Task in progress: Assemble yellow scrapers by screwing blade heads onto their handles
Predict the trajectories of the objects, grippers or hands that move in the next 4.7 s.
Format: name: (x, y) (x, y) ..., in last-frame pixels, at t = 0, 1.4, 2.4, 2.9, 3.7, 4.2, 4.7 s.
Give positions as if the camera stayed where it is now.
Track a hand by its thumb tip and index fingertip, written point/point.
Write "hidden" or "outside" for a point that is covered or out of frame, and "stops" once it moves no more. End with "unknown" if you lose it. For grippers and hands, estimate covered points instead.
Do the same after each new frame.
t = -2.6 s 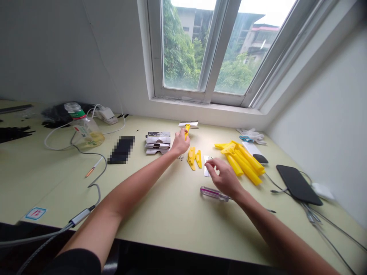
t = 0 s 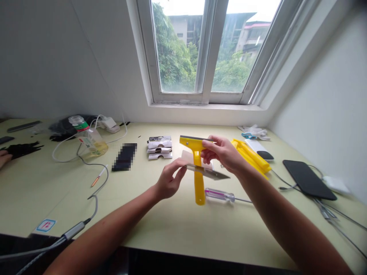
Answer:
yellow scraper handle: (198, 163) (190, 167) (184, 184) stops
black printed cardboard sleeve: (205, 171) (156, 139) stops
purple clear-handled screwdriver: (230, 197) (230, 197) (226, 170) (223, 153) (215, 159) (214, 148) (211, 149)
steel scraper blade: (194, 137) (189, 139) (202, 188) stops
left hand: (185, 170)/(191, 169) (178, 157)/(186, 158) (182, 187)/(187, 179) (188, 189)/(196, 187) stops
right hand: (203, 141)/(206, 146) (198, 144)/(199, 150) unknown

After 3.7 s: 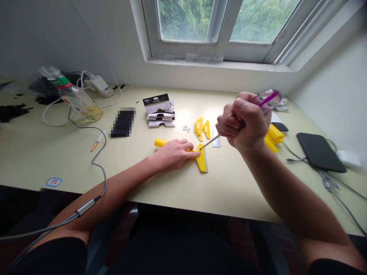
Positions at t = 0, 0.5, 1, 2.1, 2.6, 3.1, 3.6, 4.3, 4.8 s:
purple clear-handled screwdriver: (238, 122) (235, 110) (234, 108) stops
right hand: (231, 97)/(244, 113) (230, 91)/(252, 59) (249, 85)/(239, 74) (250, 87)/(243, 70) (249, 89)/(236, 73) (247, 93)/(239, 72) (249, 91)/(242, 70) (245, 96)/(239, 75) (248, 95)/(238, 74)

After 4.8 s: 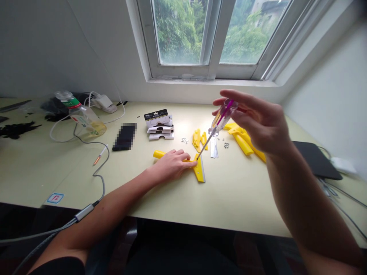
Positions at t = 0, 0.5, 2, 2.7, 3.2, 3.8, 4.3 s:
purple clear-handled screwdriver: (217, 125) (217, 126) (225, 121) (233, 118) (201, 150) (238, 140) (241, 142)
small metal screw: (197, 158) (198, 158) (196, 156) (186, 150) (184, 148) (225, 145) (225, 146)
left hand: (188, 167)/(197, 165) (187, 167)/(197, 165) (186, 166)/(195, 164) (189, 155)/(190, 151) (187, 149)/(186, 135) (187, 152)/(191, 144) (186, 159)/(190, 155)
right hand: (230, 114)/(220, 99) (227, 113)/(222, 97) (235, 107)/(238, 85) (255, 99)/(265, 78) (185, 154)/(186, 152) (218, 141)/(219, 141) (229, 145)/(225, 143)

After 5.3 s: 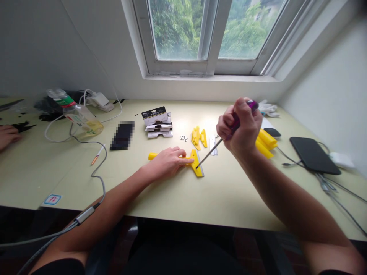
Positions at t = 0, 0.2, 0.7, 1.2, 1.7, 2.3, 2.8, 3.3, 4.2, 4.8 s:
purple clear-handled screwdriver: (227, 133) (226, 134) (220, 137) (217, 134) (214, 135) (219, 135) (217, 135) (213, 142) (217, 135) (214, 133)
right hand: (237, 98)/(241, 112) (236, 99)/(241, 114) (212, 127)/(224, 100) (220, 127)/(217, 104) (224, 125)/(218, 104) (234, 121)/(224, 106) (237, 120)/(225, 105) (228, 131)/(216, 114) (229, 128)/(218, 106) (224, 126)/(218, 107)

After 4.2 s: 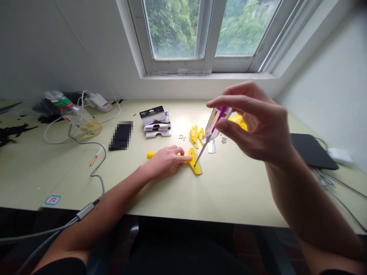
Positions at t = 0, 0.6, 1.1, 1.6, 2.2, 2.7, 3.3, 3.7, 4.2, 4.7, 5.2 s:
yellow scraper handle: (179, 159) (180, 159) (180, 159) (179, 159) (180, 159) (179, 159) (169, 145) stops
purple clear-handled screwdriver: (210, 133) (208, 131) (208, 132) (210, 136) (211, 139) (248, 126) (217, 153) (211, 160) (213, 158) (216, 157) (223, 148)
steel scraper blade: (200, 162) (199, 162) (199, 162) (199, 162) (199, 162) (198, 161) (198, 164) (194, 172) (196, 167) (198, 170) (206, 163)
left hand: (184, 161)/(193, 160) (183, 162)/(192, 160) (184, 162)/(193, 160) (184, 162)/(193, 160) (184, 162)/(193, 160) (183, 161)/(192, 159) (172, 148)/(180, 142) stops
right hand: (222, 126)/(210, 103) (217, 123)/(210, 105) (222, 122)/(211, 109) (222, 124)/(211, 108) (246, 109)/(219, 107) (309, 69)/(275, 86) (200, 173)/(197, 159) (196, 180)/(191, 166) (198, 179)/(193, 163) (202, 181)/(195, 164) (209, 167)/(203, 152)

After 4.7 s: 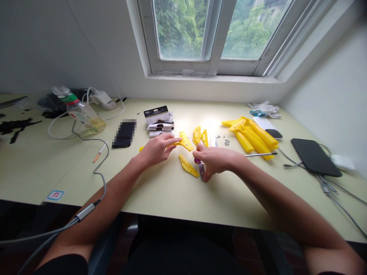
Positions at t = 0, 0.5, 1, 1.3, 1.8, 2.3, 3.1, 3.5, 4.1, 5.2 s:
yellow scraper handle: (172, 143) (172, 143) (173, 144) (170, 142) (170, 142) (172, 144) (175, 145) (176, 146) (173, 142) (262, 129)
purple clear-handled screwdriver: (220, 158) (227, 150) (232, 139) (219, 156) (214, 160) (223, 141) (210, 145) (211, 144) (242, 140) (287, 109)
steel scraper blade: (202, 171) (210, 164) (215, 145) stops
yellow blade clamp plate: (189, 167) (189, 167) (189, 167) (189, 167) (191, 165) (199, 138) hidden hidden (197, 136) (197, 136)
left hand: (175, 147)/(182, 140) (175, 146)/(182, 140) (175, 147)/(182, 141) (173, 145)/(179, 138) (172, 145)/(179, 138) (174, 147)/(181, 141) (178, 147)/(185, 141) (179, 148)/(186, 142) (177, 145)/(182, 138) (183, 154)/(187, 154)
right hand: (205, 182)/(198, 164) (212, 169)/(206, 153) (218, 146)/(215, 138) (205, 172)/(199, 159) (202, 179)/(192, 162) (202, 147)/(204, 138) (194, 150)/(190, 143) (194, 145)/(195, 148) (229, 142)/(230, 142) (258, 100)/(259, 101)

